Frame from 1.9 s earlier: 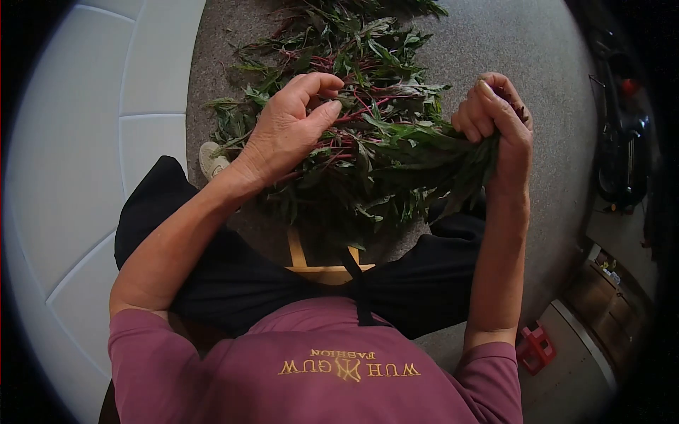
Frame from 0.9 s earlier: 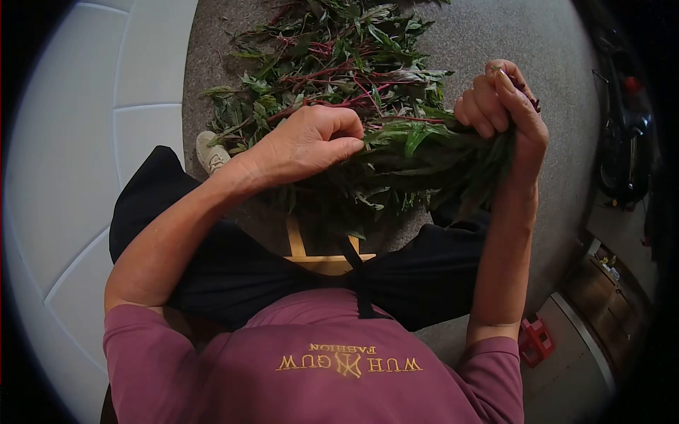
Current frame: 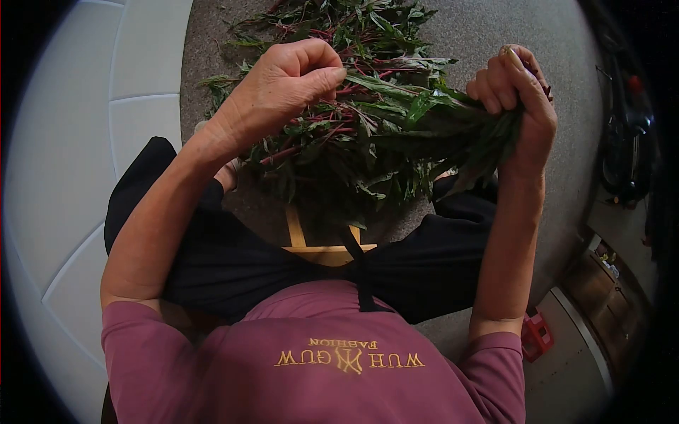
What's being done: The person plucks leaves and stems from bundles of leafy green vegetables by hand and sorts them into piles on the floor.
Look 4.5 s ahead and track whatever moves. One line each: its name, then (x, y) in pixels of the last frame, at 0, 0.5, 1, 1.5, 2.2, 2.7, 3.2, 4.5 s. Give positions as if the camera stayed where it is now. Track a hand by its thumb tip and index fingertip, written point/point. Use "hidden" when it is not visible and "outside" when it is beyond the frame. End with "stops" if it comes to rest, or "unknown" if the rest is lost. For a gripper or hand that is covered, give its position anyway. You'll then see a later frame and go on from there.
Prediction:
left hand: (341, 73)/(335, 82) (341, 78)/(335, 85) (341, 81)/(335, 88) (343, 85)/(335, 91) (345, 89)/(338, 95) stops

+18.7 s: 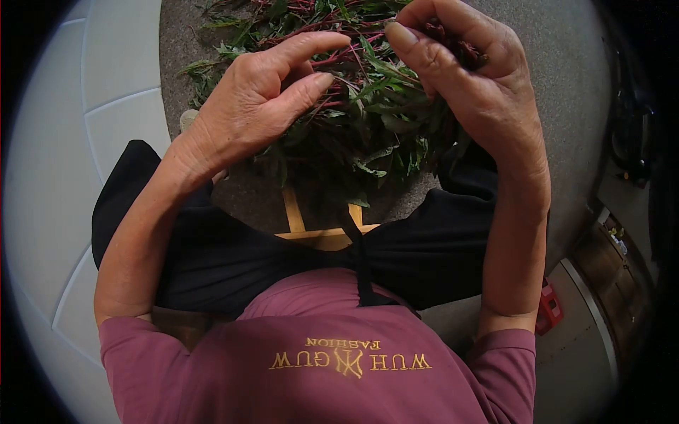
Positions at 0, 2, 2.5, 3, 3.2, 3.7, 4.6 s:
bunch of red-stemmed leafy greens: hidden hidden (405, 109) (396, 109) (394, 109) (393, 114) (402, 127)
left hand: (327, 82)/(342, 49) (322, 94)/(314, 85) (337, 86)/(323, 98) (338, 93)/(328, 104) (339, 89)/(329, 101) (337, 89)/(341, 97) (366, 118)/(355, 119)

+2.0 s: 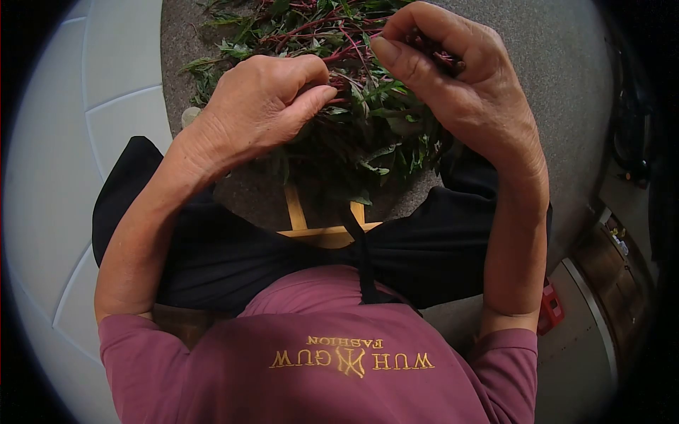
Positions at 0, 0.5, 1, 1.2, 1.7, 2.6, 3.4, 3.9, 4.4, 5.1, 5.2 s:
bunch of red-stemmed leafy greens: hidden (408, 107) (399, 107) (397, 108) (395, 113) (405, 126) (412, 126) (405, 126) (395, 131) (390, 139) (390, 143)
left hand: (324, 92)/(316, 83) (339, 84)/(325, 96) (340, 92)/(330, 102) (341, 88)/(331, 99) (338, 87)/(343, 95) (368, 117)/(357, 118) (374, 142)/(377, 132) (368, 137)/(368, 128) (355, 116)/(356, 108) (353, 128)/(358, 117) (355, 133)/(362, 120)

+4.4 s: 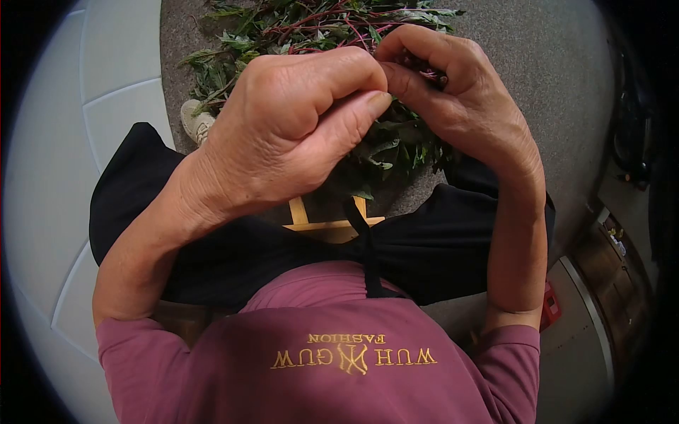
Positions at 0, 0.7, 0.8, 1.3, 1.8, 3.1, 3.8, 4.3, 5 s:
bunch of red-stemmed leafy greens: (410, 121) (405, 129) (405, 132) (404, 136) (403, 141) (403, 136) (397, 116) (398, 114) (403, 118)
left hand: (374, 103)/(375, 95) (369, 116)/(375, 105) (371, 121)/(378, 108) (366, 126)/(377, 114) (368, 130)/(382, 117) (375, 135)/(367, 122) (353, 121)/(343, 111) (344, 107)/(335, 100) (348, 93)/(342, 88)
right hand: (377, 75)/(388, 63) (385, 83)/(393, 73) (387, 87)/(393, 74) (393, 95)/(393, 80) (394, 103)/(392, 84) (388, 90)/(390, 76) (384, 69)/(393, 62) (387, 70)/(398, 64) (391, 76)/(401, 66)

